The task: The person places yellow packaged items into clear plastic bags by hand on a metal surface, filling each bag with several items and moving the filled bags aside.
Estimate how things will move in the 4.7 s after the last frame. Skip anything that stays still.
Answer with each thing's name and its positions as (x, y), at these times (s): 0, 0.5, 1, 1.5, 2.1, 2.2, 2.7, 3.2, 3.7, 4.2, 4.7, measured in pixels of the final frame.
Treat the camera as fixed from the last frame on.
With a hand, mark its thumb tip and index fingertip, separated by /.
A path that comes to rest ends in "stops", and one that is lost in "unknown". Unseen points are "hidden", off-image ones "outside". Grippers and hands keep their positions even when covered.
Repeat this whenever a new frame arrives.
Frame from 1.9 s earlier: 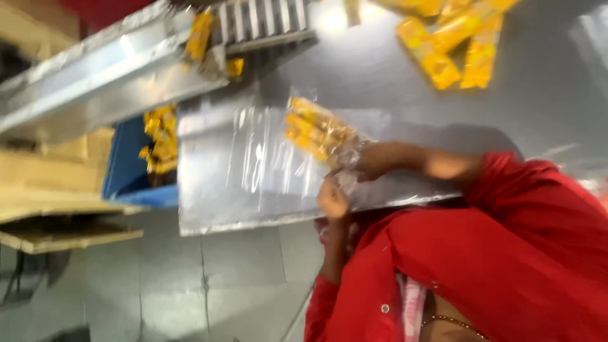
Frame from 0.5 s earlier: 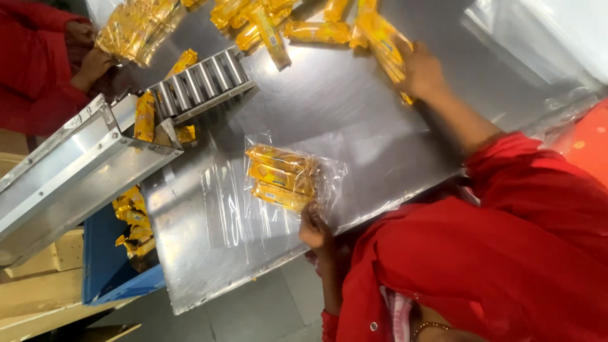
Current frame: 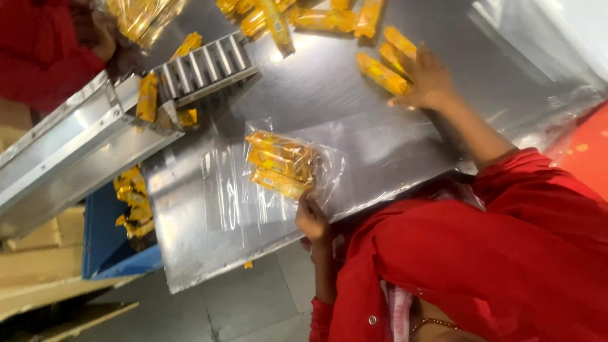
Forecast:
clear plastic bag: (291, 166) (276, 167) (305, 153) (294, 177) (292, 177) (291, 179) (289, 170) (306, 174) (302, 191) (314, 183) (299, 182)
bunch of yellow packets: (389, 65) (369, 185) (330, 170) (291, 203) (270, 207) (269, 209) (275, 193) (291, 199) (282, 217) (302, 207) (279, 213)
left hand: (311, 202)/(309, 189) (297, 178)/(291, 168) (354, 152)/(352, 143) (341, 202)/(341, 193) (371, 196)/(368, 181) (372, 196)/(367, 179) (351, 196)/(346, 182) (368, 200)/(363, 186) (370, 207)/(362, 187) (254, 169)/(238, 172) (374, 198)/(353, 182)
right hand: (394, 97)/(407, 50) (403, 186)/(370, 169) (350, 163)/(329, 154) (333, 213)/(312, 194) (309, 197)/(293, 168) (306, 196)/(291, 166) (304, 185)/(292, 170) (387, 180)/(380, 188) (348, 184)/(334, 179) (308, 177)/(305, 166) (346, 199)/(332, 186)

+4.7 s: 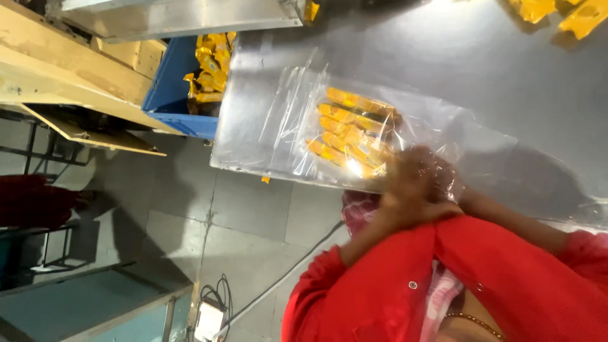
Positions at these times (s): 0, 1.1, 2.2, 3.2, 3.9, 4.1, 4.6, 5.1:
clear plastic bag: (375, 141) (359, 148) (382, 141) (375, 130) (373, 134) (371, 131) (367, 120) (378, 116)
bunch of yellow packets: (350, 154) (326, 158) (350, 135) (349, 125) (348, 129) (345, 128) (342, 114) (351, 113)
bunch of yellow packets: hidden hidden hidden (472, 87) (452, 93) (446, 93) (449, 110) (471, 93)
left hand: (441, 193)/(430, 168) (424, 195)/(429, 187) (367, 172)/(368, 163) (369, 160)/(369, 147) (364, 169)/(371, 152) (361, 169)/(370, 151) (357, 151)/(361, 138) (398, 171)/(399, 152)
right hand: (410, 181)/(402, 162) (370, 195)/(357, 171) (376, 25)/outside (503, 95)/(524, 57) (454, 85)/(460, 52) (453, 102)/(447, 70) (461, 145)/(470, 105) (468, 136)/(484, 92)

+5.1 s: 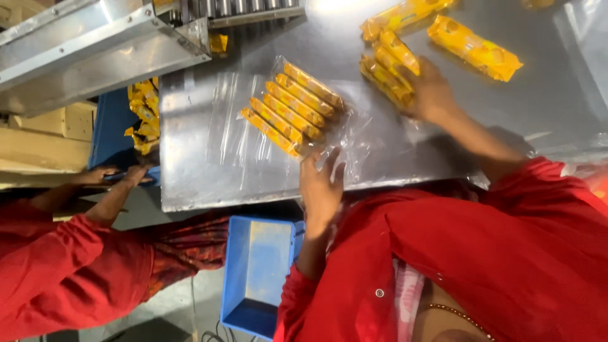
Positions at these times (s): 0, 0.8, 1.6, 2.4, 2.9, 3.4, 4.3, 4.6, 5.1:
clear plastic bag: (306, 119) (323, 127) (307, 130) (305, 135) (291, 117) (295, 102) (295, 104) (294, 108) (298, 109)
bunch of yellow packets: (279, 123) (291, 134) (277, 125) (275, 129) (258, 113) (259, 104) (261, 109) (255, 111) (252, 105)
bunch of yellow packets: (391, 71) (351, 152) (342, 163) (340, 167) (326, 153) (324, 139) (322, 129) (306, 144) (299, 140)
bunch of yellow packets: hidden hidden (366, 2) (434, 16) (476, 33) (441, 49) (357, 129) (365, 130) (352, 119)
left hand: (340, 165)/(335, 147) (402, 171)/(405, 168) (322, 162)/(323, 154) (319, 160)/(321, 152) (301, 146)/(303, 140) (320, 155)/(314, 143) (361, 153)/(360, 142) (356, 142)/(338, 115) (353, 141)/(330, 118)
right hand: (400, 112)/(402, 68) (373, 196)/(359, 174) (385, 4)/outside (432, 9)/outside (477, 80)/(498, 37) (446, 91)/(461, 51) (362, 155)/(355, 138) (392, 156)/(376, 122) (358, 144)/(356, 129)

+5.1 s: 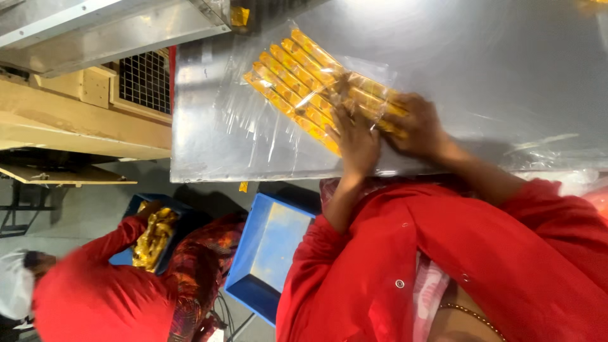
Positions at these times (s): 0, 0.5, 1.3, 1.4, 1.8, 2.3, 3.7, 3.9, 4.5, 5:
clear plastic bag: (321, 93) (308, 106) (382, 78) (439, 50) outside outside hidden hidden hidden hidden
bunch of yellow packets: (277, 84) (274, 90) (340, 79) (384, 55) hidden hidden hidden hidden hidden hidden
bunch of yellow packets: (321, 123) (320, 139) (414, 105) (475, 85) hidden hidden hidden hidden hidden hidden
bunch of yellow packets: (378, 105) (348, 110) (422, 55) (491, 19) hidden hidden hidden hidden hidden hidden
clear plastic bag: hidden hidden hidden hidden (339, 127) (339, 127) (359, 112) (355, 111) (345, 120) (333, 112)
bunch of yellow packets: hidden hidden outside outside outside outside (491, 39) (491, 39) (491, 39) (463, 25)
left hand: (375, 128)/(354, 103) (399, 154)/(380, 124) (368, 156)/(349, 134) (364, 155)/(348, 136) (357, 158)/(346, 139) (364, 165)/(349, 143) (369, 128)/(366, 122) (371, 134)/(361, 122) (379, 142)/(377, 137) (329, 136)/(332, 145)
right hand: (382, 131)/(381, 115) (363, 108)/(362, 97) (460, 28)/(445, 26) outside outside outside (387, 124)/(380, 119) (384, 119)/(376, 124) (368, 136)/(383, 140) (460, 73)/(465, 54)

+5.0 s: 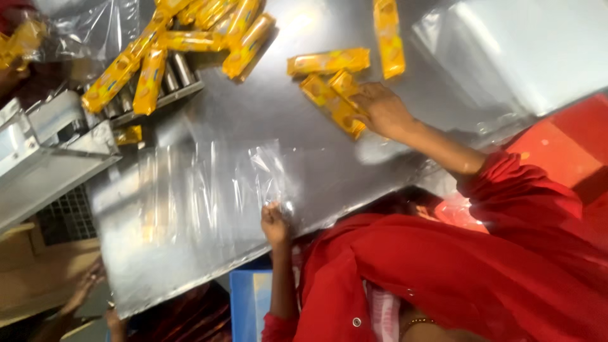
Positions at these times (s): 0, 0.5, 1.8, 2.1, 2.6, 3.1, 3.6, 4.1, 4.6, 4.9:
clear plastic bag: (269, 181) (273, 180) (300, 160) (307, 154) (300, 172) (308, 174) (319, 148) (304, 155) (308, 153) (314, 155)
bunch of yellow packets: (337, 90) (345, 95) (359, 96) (347, 99) (346, 178) (323, 175) (319, 146) (296, 152) (297, 151) (296, 146)
bunch of yellow packets: (389, 36) (389, 36) (389, 36) (389, 36) (389, 36) (389, 36) (389, 36) (389, 36) (343, 28) (226, 9)
left hand: (273, 205)/(280, 212) (294, 204)/(289, 206) (305, 179)/(305, 167) (318, 172)/(317, 165) (312, 184)/(311, 180) (324, 179)/(323, 176) (343, 198)/(349, 191) (323, 202)/(313, 185) (315, 205)/(317, 193) (320, 205)/(321, 193)
right hand: (356, 119)/(353, 103) (375, 129)/(367, 103) (372, 118)/(377, 76) (357, 126)/(354, 90) (365, 180)/(349, 168) (342, 195)/(330, 173) (342, 205)/(328, 183) (341, 193)/(325, 178) (367, 43)/(369, 23) (245, 16)/(235, 3)

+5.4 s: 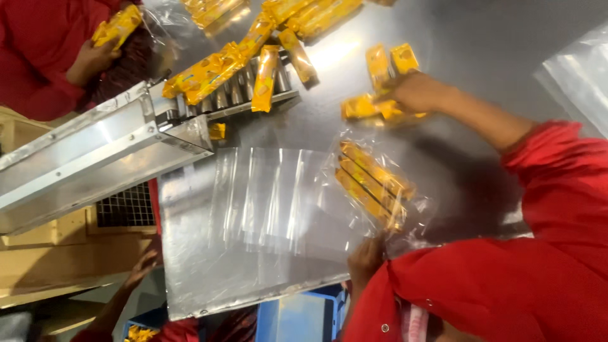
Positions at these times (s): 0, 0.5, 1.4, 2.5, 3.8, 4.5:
clear plastic bag: (376, 188) (378, 185) (368, 187) (364, 196) (356, 184) (361, 181)
bunch of yellow packets: (373, 183) (376, 180) (368, 182) (361, 188) (364, 164) (378, 166)
bunch of yellow packets: (385, 87) (419, 100) (451, 115) (445, 239) (332, 212) (351, 206)
left hand: (379, 247)/(385, 233) (381, 239)/(385, 227) (377, 236)/(377, 223) (400, 214)/(394, 205) (399, 234)/(405, 221) (366, 229)/(364, 224)
right hand: (395, 104)/(373, 95) (395, 118)/(395, 84) (444, 135)/(463, 88) (469, 245)/(449, 212) (363, 222)/(344, 216) (332, 117)/(325, 84)

